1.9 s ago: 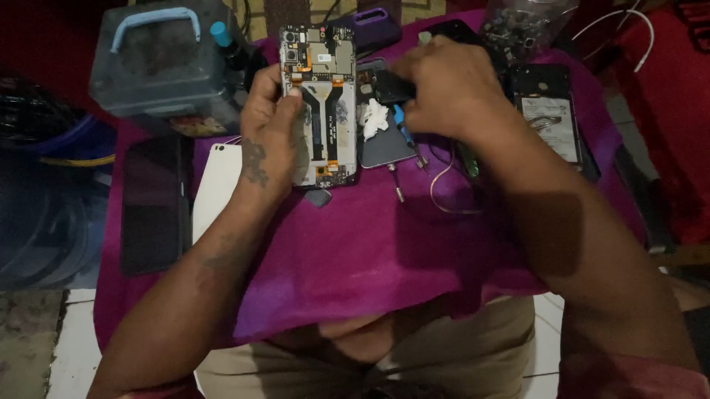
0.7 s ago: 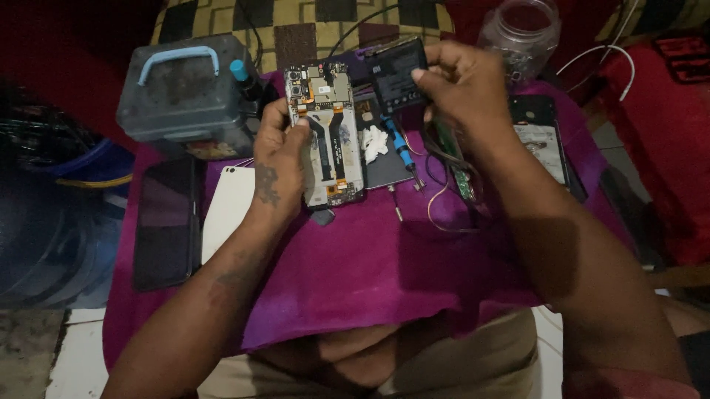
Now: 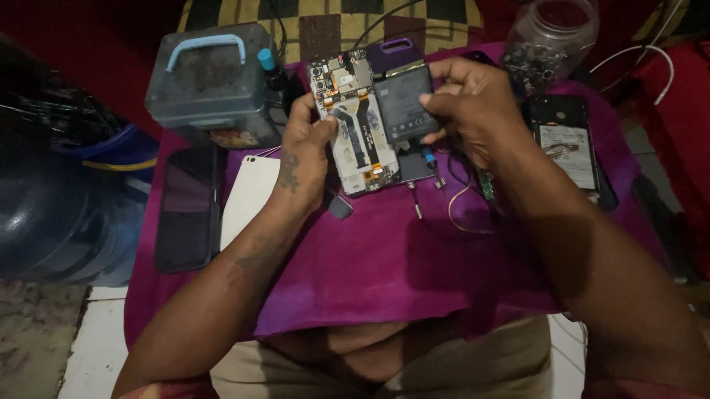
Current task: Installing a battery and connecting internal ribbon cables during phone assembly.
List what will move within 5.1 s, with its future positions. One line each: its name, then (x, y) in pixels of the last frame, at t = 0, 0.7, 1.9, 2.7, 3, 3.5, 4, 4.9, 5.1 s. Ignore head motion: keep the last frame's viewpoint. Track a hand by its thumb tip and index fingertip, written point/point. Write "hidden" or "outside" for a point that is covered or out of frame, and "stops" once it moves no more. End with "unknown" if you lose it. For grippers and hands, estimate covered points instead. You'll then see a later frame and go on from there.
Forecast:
opened smartphone with exposed circuit board: (354, 124) (360, 121) (366, 123) (360, 122) (361, 122) (361, 119) stops
black phone battery: (406, 104) (378, 136) (377, 135) (369, 135) (368, 135) (369, 132) stops
left hand: (330, 126)/(333, 96) (336, 122)/(335, 96) (349, 134)/(344, 97) (341, 125)/(331, 87) (340, 124)/(330, 83) (354, 130)/(334, 76) (372, 166)/(334, 71) (351, 126)/(344, 87) (349, 127)/(347, 93)
right hand: (422, 100)/(419, 79) (398, 131)/(393, 107) (397, 128)/(403, 108) (390, 151)/(380, 119) (393, 155)/(380, 117) (395, 154)/(383, 120) (398, 150)/(389, 114) (393, 141)/(389, 123) (392, 141)/(388, 124)

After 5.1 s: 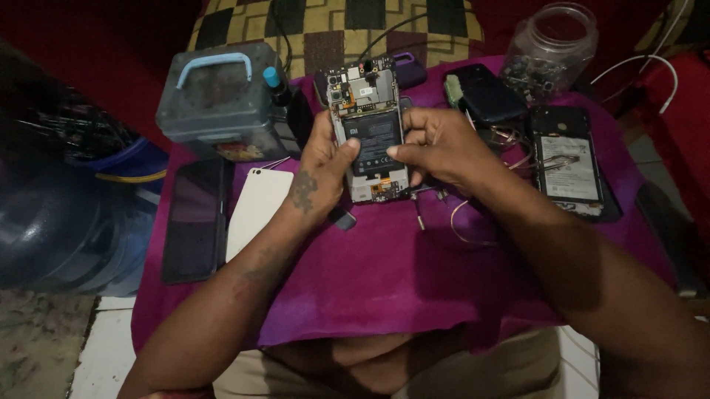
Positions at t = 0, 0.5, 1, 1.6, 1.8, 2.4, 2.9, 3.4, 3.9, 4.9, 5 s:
opened smartphone with exposed circuit board: (367, 131) (371, 133) (371, 133) (371, 133) (370, 135) (373, 141) (369, 145) (371, 147) (369, 149) stops
black phone battery: (373, 142) (375, 145) (375, 145) (375, 146) (374, 147) (380, 154) (377, 158) (378, 159) (377, 162) stops
left hand: (351, 139)/(348, 106) (353, 140)/(351, 112) (357, 141)/(353, 115) (354, 139)/(353, 126) (356, 139)/(355, 128) (356, 132)/(357, 123) (348, 129)/(349, 121) (355, 130)/(347, 109) (351, 127)/(346, 114) (346, 128)/(339, 111) (347, 128)/(340, 112)
right hand: (393, 152)/(388, 135) (393, 145)/(386, 134) (398, 141)/(393, 138) (397, 142)/(392, 142) (392, 145)/(389, 144) (396, 146)/(392, 145) (392, 152)/(389, 153) (392, 152)/(392, 154) (389, 155)/(389, 158) (384, 149)/(387, 153) (383, 150)/(386, 152)

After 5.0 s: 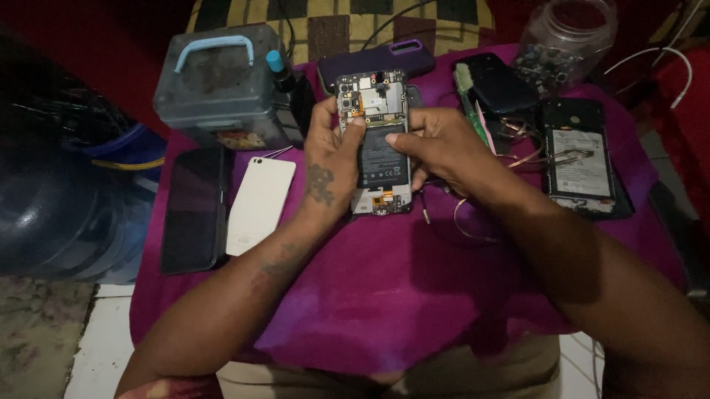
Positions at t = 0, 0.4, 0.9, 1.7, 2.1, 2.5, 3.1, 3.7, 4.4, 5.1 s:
left hand: (354, 115)/(347, 98) (357, 124)/(350, 93) (363, 126)/(350, 89) (359, 124)/(340, 87) (354, 129)/(333, 83) (354, 129)/(334, 80) (357, 128)/(333, 78) (355, 130)/(334, 78) stops
right hand: (391, 139)/(394, 142) (388, 137)/(408, 146) (389, 140)/(401, 145) (386, 142)/(391, 145) (390, 148)/(387, 144) (392, 148)/(386, 143) (390, 153)/(381, 139) (391, 150)/(381, 139) (393, 149)/(385, 138) (390, 155)/(382, 143)

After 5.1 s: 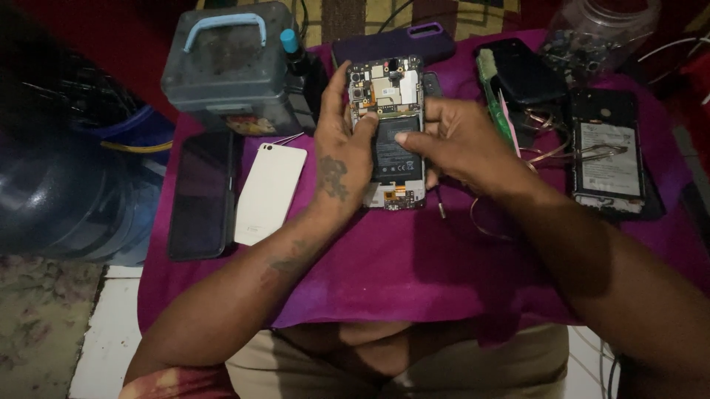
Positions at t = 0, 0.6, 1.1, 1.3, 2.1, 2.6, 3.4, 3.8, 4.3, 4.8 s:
left hand: (369, 122)/(347, 63) (370, 121)/(345, 62) (367, 120)/(349, 63) (368, 118)/(351, 65) (376, 123)/(350, 67) (371, 120)/(354, 65) (379, 135)/(355, 56) stops
right hand: (405, 144)/(397, 131) (403, 147)/(392, 128) (401, 148)/(392, 129) (401, 147)/(393, 132) (399, 135)/(398, 125) (400, 137)/(397, 125) (410, 139)/(404, 125) (413, 141)/(405, 127) (414, 125)/(410, 130) (417, 128)/(416, 133)

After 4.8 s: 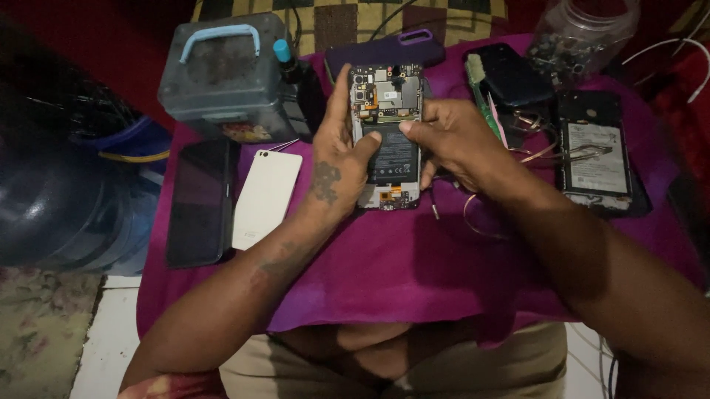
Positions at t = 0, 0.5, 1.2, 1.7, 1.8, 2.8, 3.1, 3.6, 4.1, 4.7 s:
left hand: (372, 143)/(347, 66) (374, 128)/(346, 68) (367, 127)/(345, 74) stops
right hand: (407, 132)/(407, 137) (404, 133)/(400, 136) (401, 137)/(396, 138) stops

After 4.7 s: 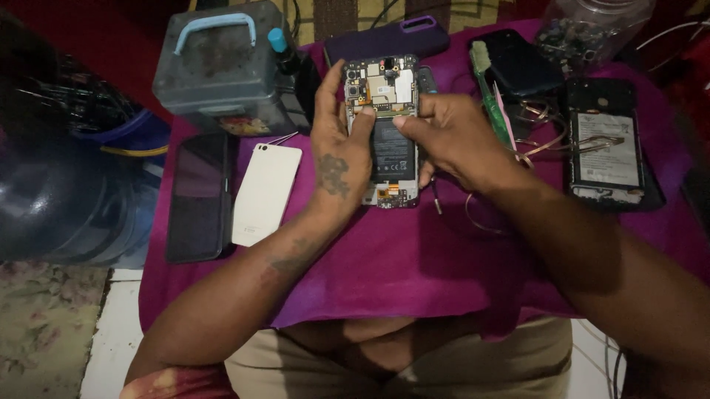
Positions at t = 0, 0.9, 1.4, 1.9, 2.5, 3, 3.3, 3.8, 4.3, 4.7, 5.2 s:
right hand: (401, 128)/(400, 133) (404, 126)/(401, 130) (406, 124)/(406, 131) (403, 127)/(398, 131) (400, 129)/(394, 130) (398, 131)/(392, 132) (394, 141)/(388, 126) (395, 141)/(390, 131) (396, 139)/(389, 127) (398, 136)/(390, 123) (400, 134)/(392, 124)

